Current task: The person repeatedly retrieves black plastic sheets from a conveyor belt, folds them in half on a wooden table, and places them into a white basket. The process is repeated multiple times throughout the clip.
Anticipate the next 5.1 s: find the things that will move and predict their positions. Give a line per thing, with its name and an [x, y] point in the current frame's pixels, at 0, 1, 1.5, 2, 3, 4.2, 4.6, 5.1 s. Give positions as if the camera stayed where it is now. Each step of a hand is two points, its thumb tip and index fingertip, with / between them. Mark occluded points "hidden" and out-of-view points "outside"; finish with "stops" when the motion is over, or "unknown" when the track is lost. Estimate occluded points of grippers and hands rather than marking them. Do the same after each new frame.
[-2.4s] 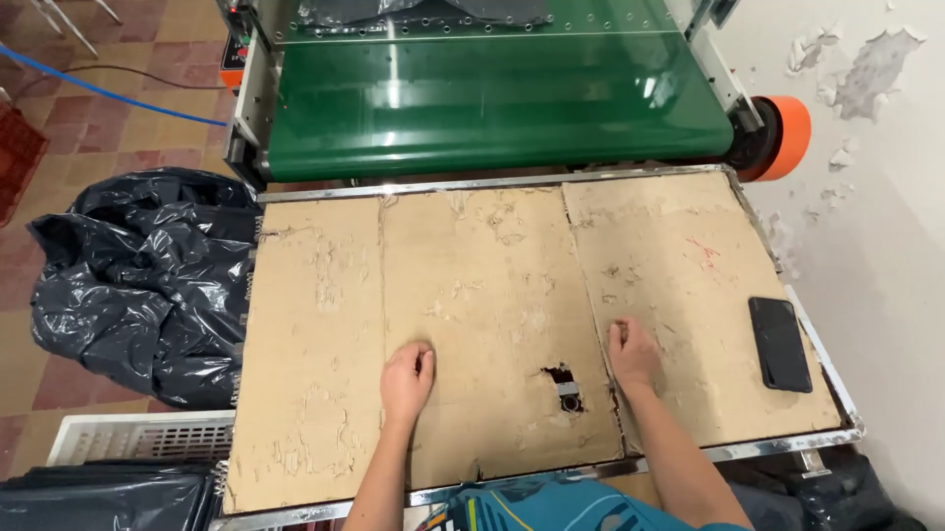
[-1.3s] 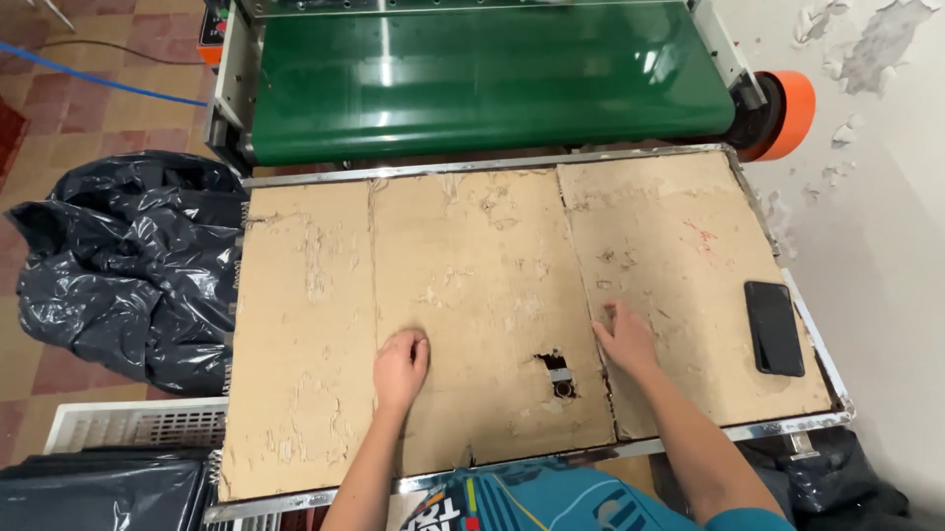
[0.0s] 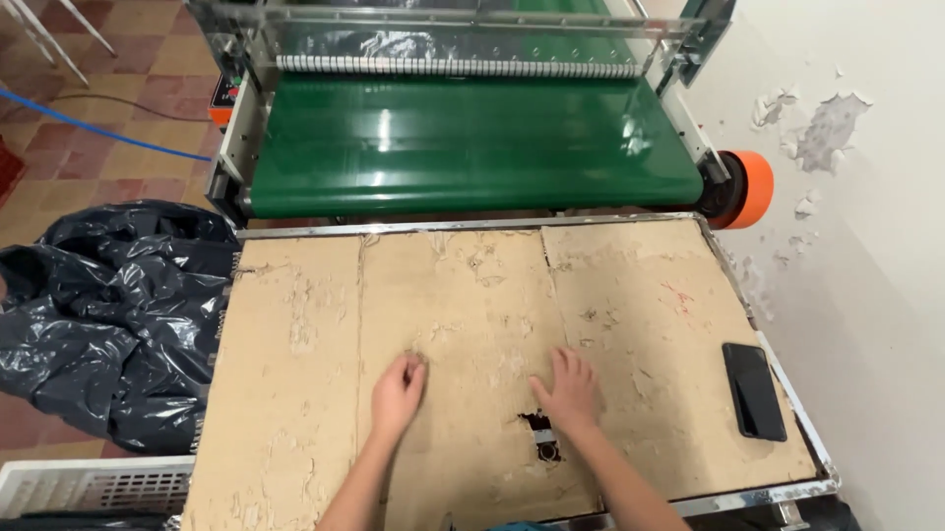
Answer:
black plastic sheet: [399, 41] [425, 170] [554, 290] [736, 425] [472, 354] [475, 319] [477, 303] [478, 306]
left hand: [419, 369]/[419, 372] [382, 251]/[392, 244] [314, 431]/[302, 427] [230, 350]/[238, 351] [278, 452]/[264, 464] [452, 338]/[437, 308] [455, 326]/[444, 300] [452, 326]/[442, 299]
right hand: [532, 377]/[552, 350] [539, 378]/[549, 358] [610, 332]/[623, 313] [711, 487]/[692, 478] [632, 413]/[656, 395] [568, 251]/[593, 235] [567, 246]/[589, 236] [571, 239]/[580, 235]

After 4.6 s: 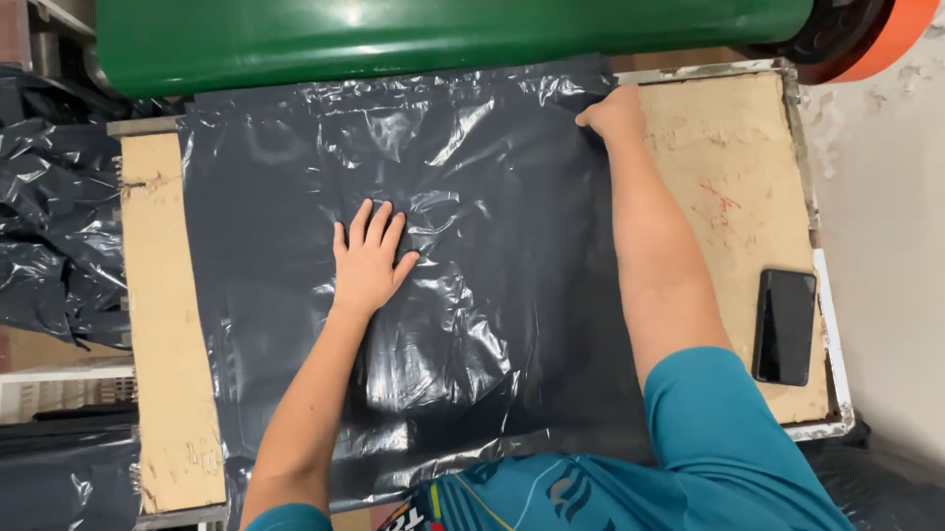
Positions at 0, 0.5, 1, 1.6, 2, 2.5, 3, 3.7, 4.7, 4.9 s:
black plastic sheet: [413, 280] [417, 275] [440, 340] [443, 341] [435, 363] [431, 354] [445, 350] [451, 348] [535, 345] [537, 353]
left hand: [416, 253]/[400, 217] [413, 253]/[399, 215] [272, 276]/[258, 249] [269, 244]/[255, 224] [203, 334]/[197, 336] [369, 434]/[340, 396] [367, 373]/[321, 340] [346, 441]/[346, 415] [434, 353]/[428, 354] [457, 350]/[440, 335]
right hand: [579, 121]/[614, 103] [584, 118]/[598, 108] [633, 251]/[626, 244] [589, 196]/[587, 176] [668, 248]/[667, 256] [542, 396]/[548, 365] [521, 333]/[551, 289] [446, 428]/[435, 385] [536, 429]/[530, 420] [562, 439]/[557, 435]

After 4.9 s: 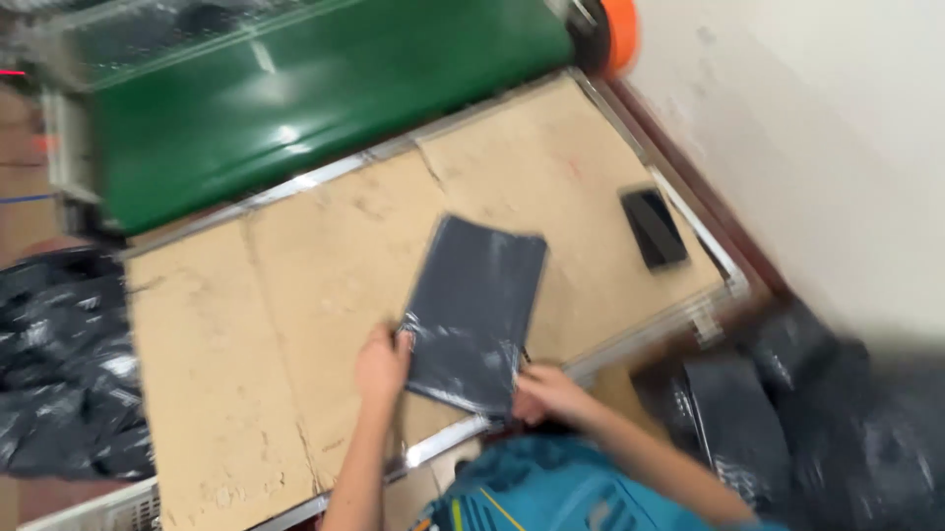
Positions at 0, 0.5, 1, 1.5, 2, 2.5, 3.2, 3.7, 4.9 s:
black plastic sheet: [472, 314] [477, 336] [393, 517] outside outside outside outside outside outside
left hand: [408, 332]/[394, 328] [439, 326]/[431, 325] outside outside outside outside outside outside [337, 442]/[302, 429]
right hand: [515, 377]/[516, 382] [538, 292]/[541, 262] [430, 389]/[419, 381] outside outside outside outside outside [466, 314]/[488, 265]

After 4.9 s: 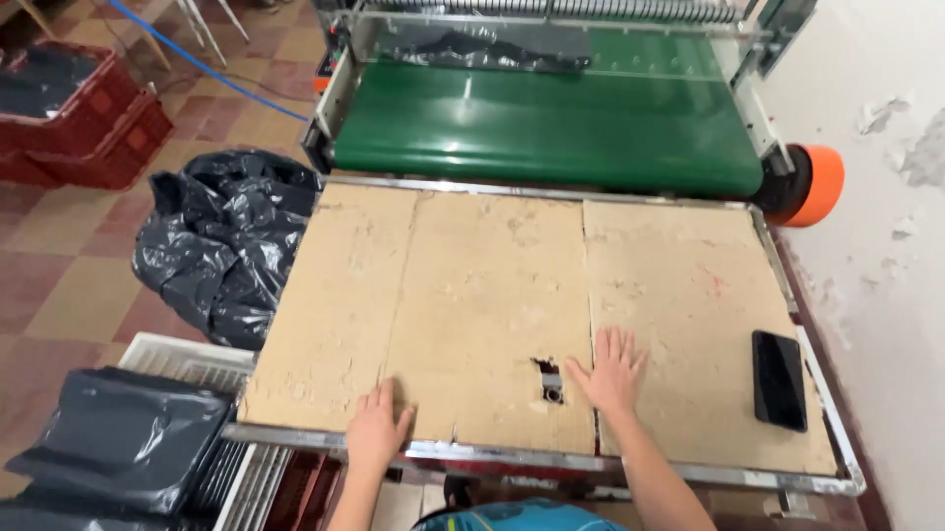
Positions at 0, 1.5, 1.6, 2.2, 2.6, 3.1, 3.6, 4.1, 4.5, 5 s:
left hand: [411, 409]/[388, 382] [395, 334]/[387, 345] stops
right hand: [566, 362]/[604, 330] [577, 338]/[612, 321] stops

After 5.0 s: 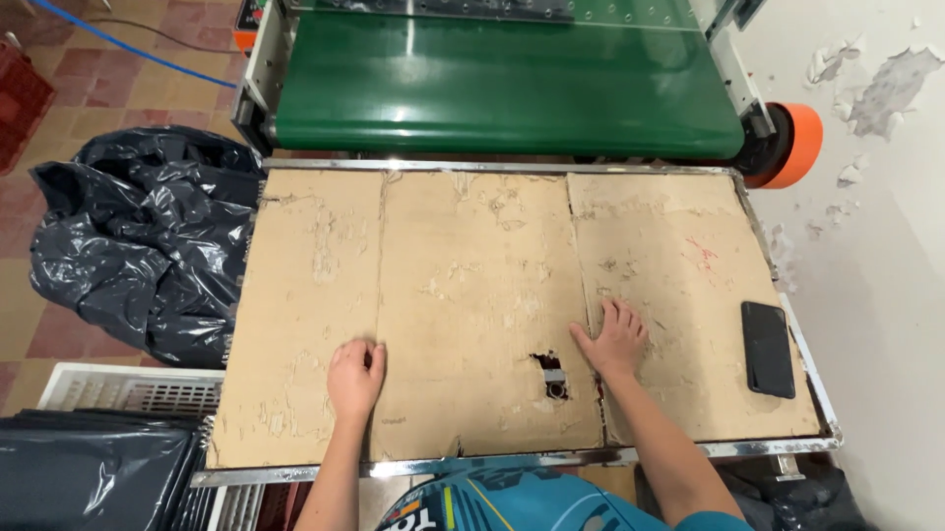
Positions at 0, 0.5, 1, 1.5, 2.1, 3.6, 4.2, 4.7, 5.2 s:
black plastic sheet: [436, 7] [436, 7] [436, 7] [420, 111] outside outside outside outside outside
left hand: [381, 347]/[373, 359] [403, 326]/[396, 337] [446, 183]/[444, 187] [428, 177]/[430, 176] [437, 399]/[413, 392] [367, 519]/[356, 494] [305, 441]/[297, 443] [310, 522]/[314, 508] [293, 477]/[280, 479]
right hand: [573, 326]/[606, 304] [571, 327]/[605, 304] [572, 331]/[606, 304] [575, 327]/[607, 304] [624, 356]/[616, 355] outside/[497, 464] [402, 468]/[399, 476] [344, 524]/[348, 518] outside

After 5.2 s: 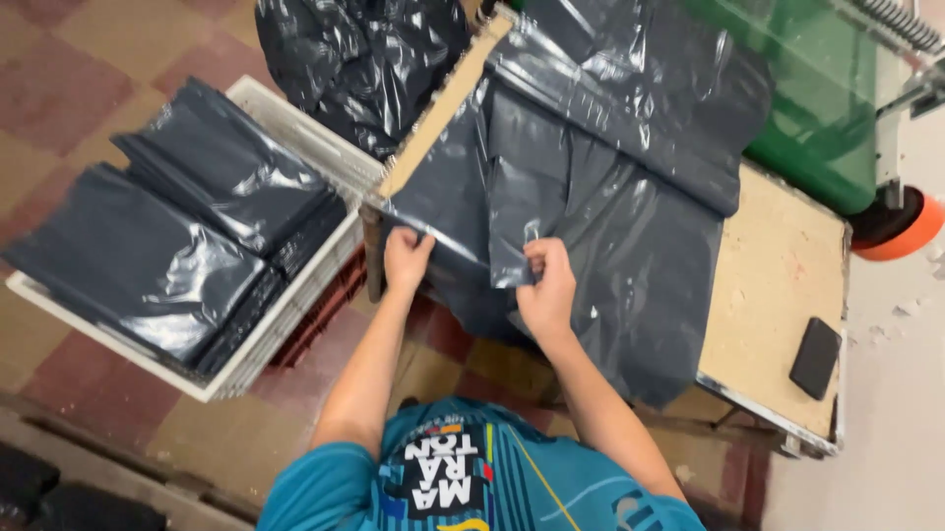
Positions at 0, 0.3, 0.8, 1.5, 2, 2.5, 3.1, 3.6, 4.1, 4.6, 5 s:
black plastic sheet: [605, 184] [608, 189] [605, 198] [574, 190] [608, 184] [656, 278] [639, 138] [634, 147] [630, 170] [615, 175] [614, 182]
left hand: [436, 238]/[421, 237] [429, 240]/[412, 238] [401, 214]/[403, 229] [386, 214]/[369, 212] [423, 220]/[405, 229] [527, 188]/[504, 181] [477, 163]/[436, 165] [457, 165]/[441, 176] [620, 237]/[629, 221] [603, 145]/[594, 114] [630, 163]/[626, 132]
right hand: [523, 267]/[527, 259] [494, 284]/[490, 269] [420, 302]/[412, 283] [676, 378]/[679, 397] [657, 369]/[657, 364] [910, 523]/[908, 503] [731, 308]/[738, 314] [725, 306]/[728, 318] [611, 253]/[621, 232] [698, 169]/[719, 158] [730, 150]/[745, 154]

